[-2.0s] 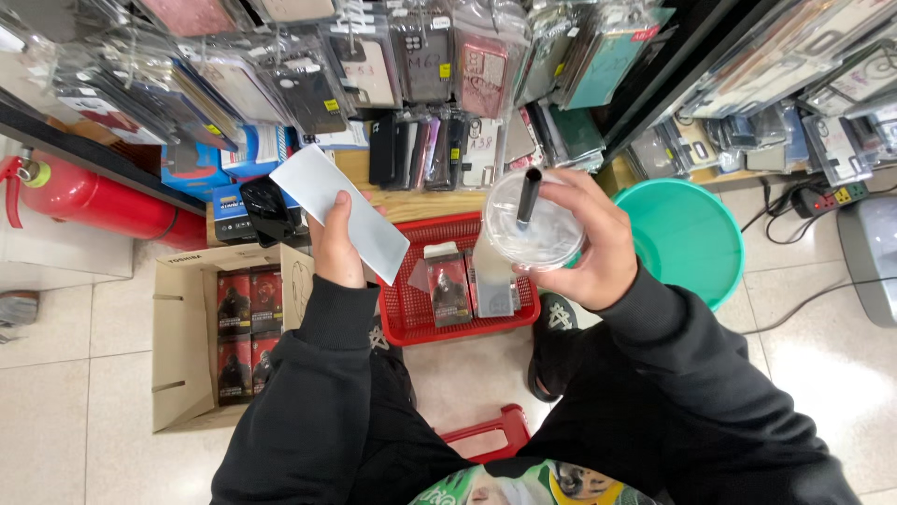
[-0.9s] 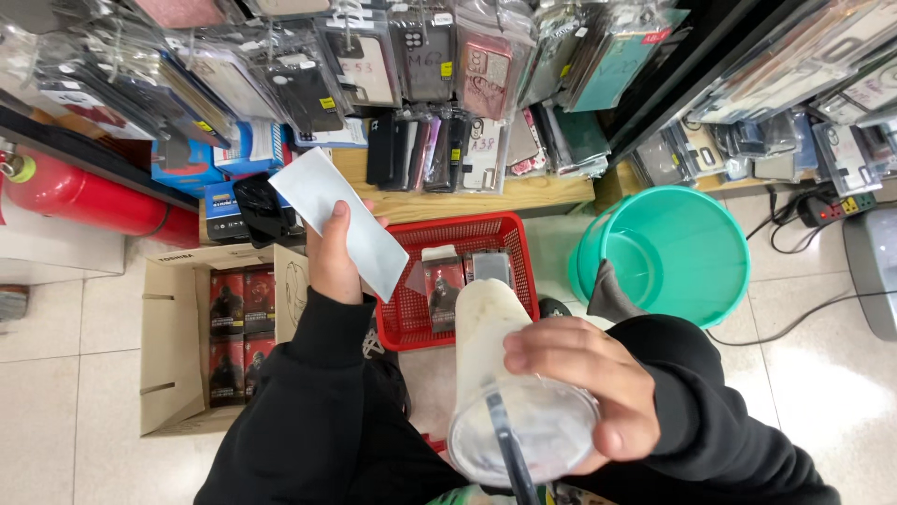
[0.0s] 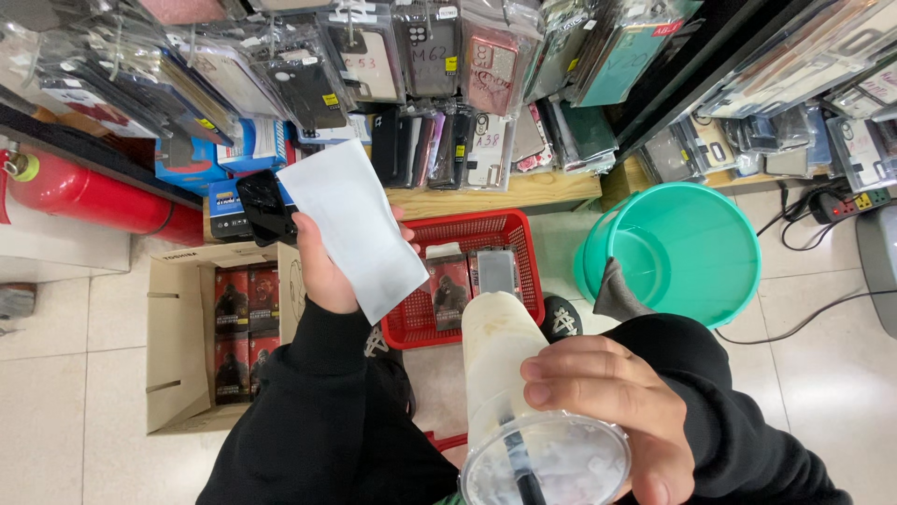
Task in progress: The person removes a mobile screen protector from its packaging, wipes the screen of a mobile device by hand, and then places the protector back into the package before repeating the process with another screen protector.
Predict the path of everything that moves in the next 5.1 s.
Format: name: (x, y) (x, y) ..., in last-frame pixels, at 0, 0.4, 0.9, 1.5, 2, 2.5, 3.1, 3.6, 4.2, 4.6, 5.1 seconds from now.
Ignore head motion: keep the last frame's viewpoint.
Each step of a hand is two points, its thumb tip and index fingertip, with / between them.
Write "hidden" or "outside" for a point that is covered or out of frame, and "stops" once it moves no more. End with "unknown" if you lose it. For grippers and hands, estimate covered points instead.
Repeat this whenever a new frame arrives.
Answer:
clear plastic drink cup with black straw: (526, 414) (525, 429) (589, 246) (560, 150) (562, 144) (559, 149) (573, 177) stops
white screen protector sleeve: (352, 229) (355, 229) (349, 229) (343, 224) (353, 218) (350, 222) (346, 236) (397, 280) (403, 272) (430, 279) (438, 287)
left hand: (296, 220)/(376, 192) (298, 216)/(377, 191) (291, 216)/(352, 175) (284, 203)/(355, 174) (295, 201)/(368, 179) (288, 201)/(357, 172) (282, 223)/(350, 176) (339, 262)/(436, 235) (378, 256)/(428, 229) (367, 257)/(484, 265) (372, 268)/(485, 276)
right hand: (656, 490)/(546, 395) (616, 496)/(582, 463) (570, 304)/(636, 191) (546, 180)/(584, 152) (545, 188)/(574, 172) (546, 198)/(575, 179) (699, 326)/(693, 357) (686, 429)/(676, 412) (437, 318)/(442, 302) (443, 333)/(440, 335) (449, 343)/(439, 330)

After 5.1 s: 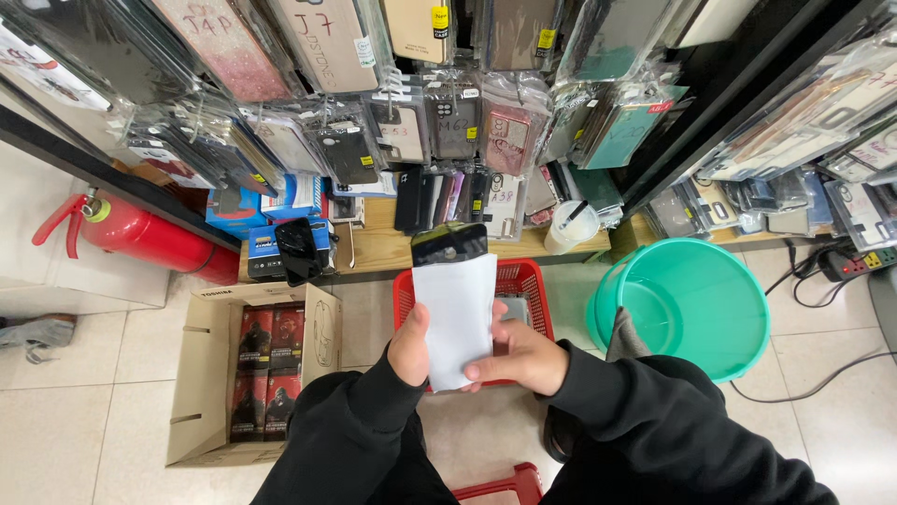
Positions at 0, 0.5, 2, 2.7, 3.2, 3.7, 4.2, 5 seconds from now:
white screen protector sleeve: (457, 321) (450, 320) (526, 395) (533, 404) (515, 396) (495, 367) (464, 340) (437, 289)
black glass screen protector: (450, 245) (421, 238) (554, 296) (577, 285) (560, 294) (498, 358) (468, 335) (473, 341)
left hand: (402, 300)/(499, 312) (445, 305)/(484, 293) (526, 385)/(569, 368) (539, 405)/(580, 385) (505, 337)/(577, 366) (461, 311)/(538, 333) (433, 308)/(489, 288) (443, 312)/(492, 291)
right hand: (465, 375)/(456, 363) (463, 354)/(458, 363) (608, 240)/(536, 227) (652, 218)/(568, 202) (640, 213)/(562, 204) (528, 265)/(484, 263) (542, 261)/(554, 300) (497, 353)/(475, 278)

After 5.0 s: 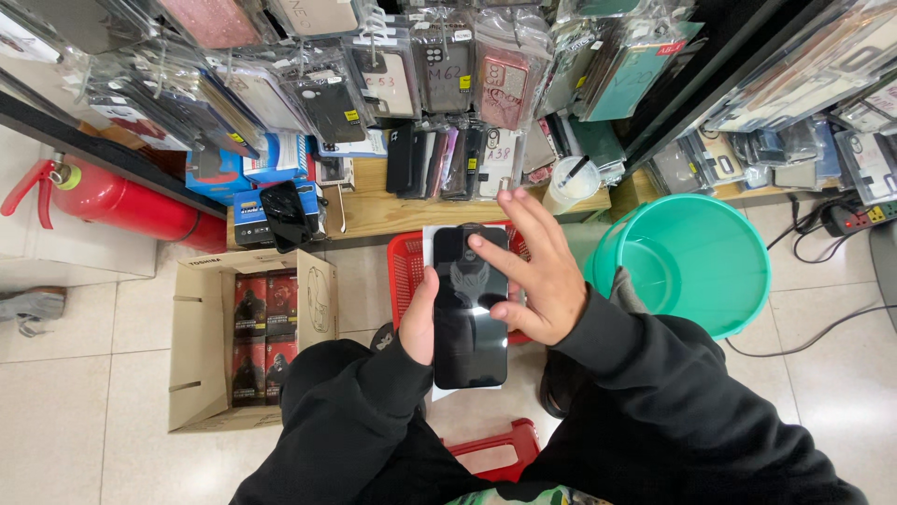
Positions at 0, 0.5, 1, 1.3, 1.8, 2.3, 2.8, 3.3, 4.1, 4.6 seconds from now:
white screen protector sleeve: (430, 252) (387, 236) (410, 248) (437, 263) (374, 236) (437, 260) (375, 236) (440, 258) (387, 240) (444, 260)
black glass screen protector: (469, 306) (439, 289) (455, 305) (477, 323) (428, 282) (474, 319) (427, 281) (472, 319) (435, 279) (470, 319)
left hand: (437, 276)/(490, 253) (388, 252)/(463, 248) (410, 265)/(475, 242) (435, 279)/(513, 299) (377, 244)/(458, 238) (430, 285)/(492, 278) (374, 244)/(457, 239) (435, 284)/(489, 265) (379, 249)/(467, 250) (429, 270)/(494, 279)
right hand: (495, 318)/(471, 239) (472, 414)/(421, 348) (485, 370)/(438, 317) (517, 286)/(481, 231) (454, 429)/(406, 374) (503, 304)/(468, 240) (451, 428)/(404, 373) (491, 327)/(455, 258) (454, 423)/(404, 376) (480, 354)/(441, 294)

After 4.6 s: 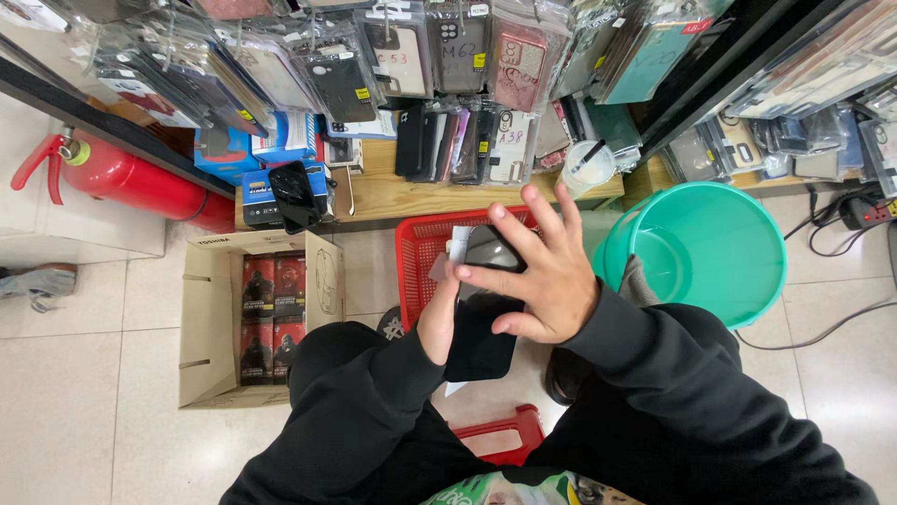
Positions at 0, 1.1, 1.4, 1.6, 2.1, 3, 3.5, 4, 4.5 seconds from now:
white screen protector sleeve: (458, 243) (430, 239) (433, 239) (416, 228) (415, 258) (400, 256) (392, 264) (402, 271) (449, 279)
black glass screen protector: (484, 303) (475, 286) (475, 292) (461, 280) (426, 261) (411, 251) (390, 251) (429, 261) (480, 289)
left hand: (443, 252)/(510, 263) (429, 259)/(498, 254) (435, 241)/(499, 249) (422, 239)/(451, 227) (382, 223)/(455, 220) (350, 229)/(430, 204) (330, 233)/(409, 205) (383, 235)/(446, 215) (475, 275)/(492, 226)
right hand: (494, 339)/(454, 277) (524, 266)/(505, 197) (521, 284)/(501, 200) (508, 313)/(485, 224) (492, 348)/(459, 269) (471, 389)/(432, 331) (483, 372)/(449, 307) (479, 406)/(436, 355) (503, 360)/(466, 301)

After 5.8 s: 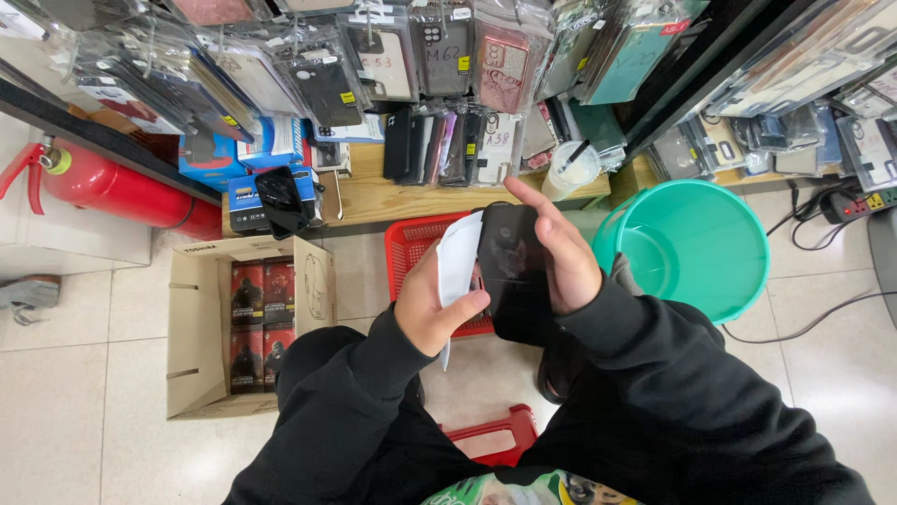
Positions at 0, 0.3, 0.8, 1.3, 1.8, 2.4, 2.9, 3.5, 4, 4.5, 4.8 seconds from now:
white screen protector sleeve: (455, 269) (456, 274) (436, 278) (417, 265) (433, 270) (441, 264) (447, 265) (454, 276) (463, 283) (469, 290) (468, 300)
black glass screen protector: (516, 274) (520, 271) (528, 264) (537, 258) (538, 251) (528, 253) (542, 261) (548, 249) (560, 239) (519, 284) (522, 275)
left hand: (490, 293)/(474, 241) (481, 285)/(479, 234) (439, 275)/(466, 229) (416, 247)/(432, 221) (424, 247)/(449, 230) (428, 242)/(431, 270) (452, 241)/(442, 261) (451, 246)/(444, 254) (454, 257)/(454, 254) (472, 267)/(475, 261) (472, 267)/(478, 262)
right hand: (539, 222)/(509, 183) (552, 215)/(488, 196) (577, 210)/(490, 202) (600, 209)/(511, 188) (592, 195)/(517, 177) (569, 229)/(528, 173) (598, 259)/(524, 189) (611, 184)/(522, 172) (637, 183)/(558, 150) (555, 228)/(505, 205) (565, 212)/(512, 196)

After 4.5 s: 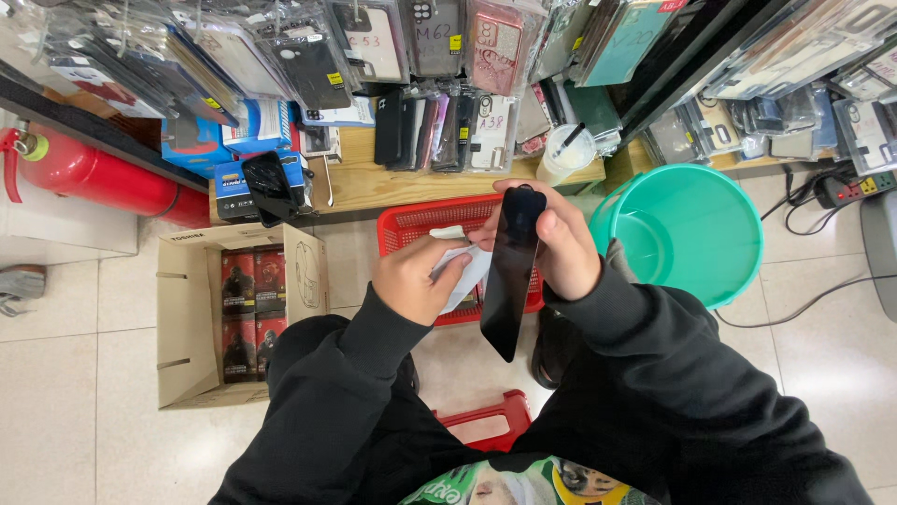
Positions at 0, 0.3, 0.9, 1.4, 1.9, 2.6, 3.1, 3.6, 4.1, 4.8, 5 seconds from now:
white screen protector sleeve: (461, 276) (460, 287) (453, 265) (454, 266) (456, 293) (463, 300) (468, 301) (460, 320) (400, 275) (490, 274) (489, 265)
black glass screen protector: (512, 271) (515, 261) (536, 198) (511, 216) (476, 221) (461, 232) hidden hidden hidden hidden hidden
left hand: (464, 254)/(468, 247) (465, 253)/(470, 248) (457, 251)/(461, 247) (468, 255)/(472, 251) (456, 244)/(451, 257) (449, 242)/(451, 257) (480, 274)/(466, 269) (462, 286)/(449, 293) (263, 186)/(299, 205) (487, 259)/(464, 265) (483, 260)/(458, 269)
right hand: (548, 213)/(498, 189) (559, 195)/(505, 180) (612, 151)/(577, 147) (574, 164)/(582, 148) (491, 237)/(497, 192) (466, 267)/(466, 228) (479, 260)/(478, 229) (464, 290)/(466, 247) (419, 341)/(421, 351) (503, 213)/(502, 237) (528, 194)/(519, 210)

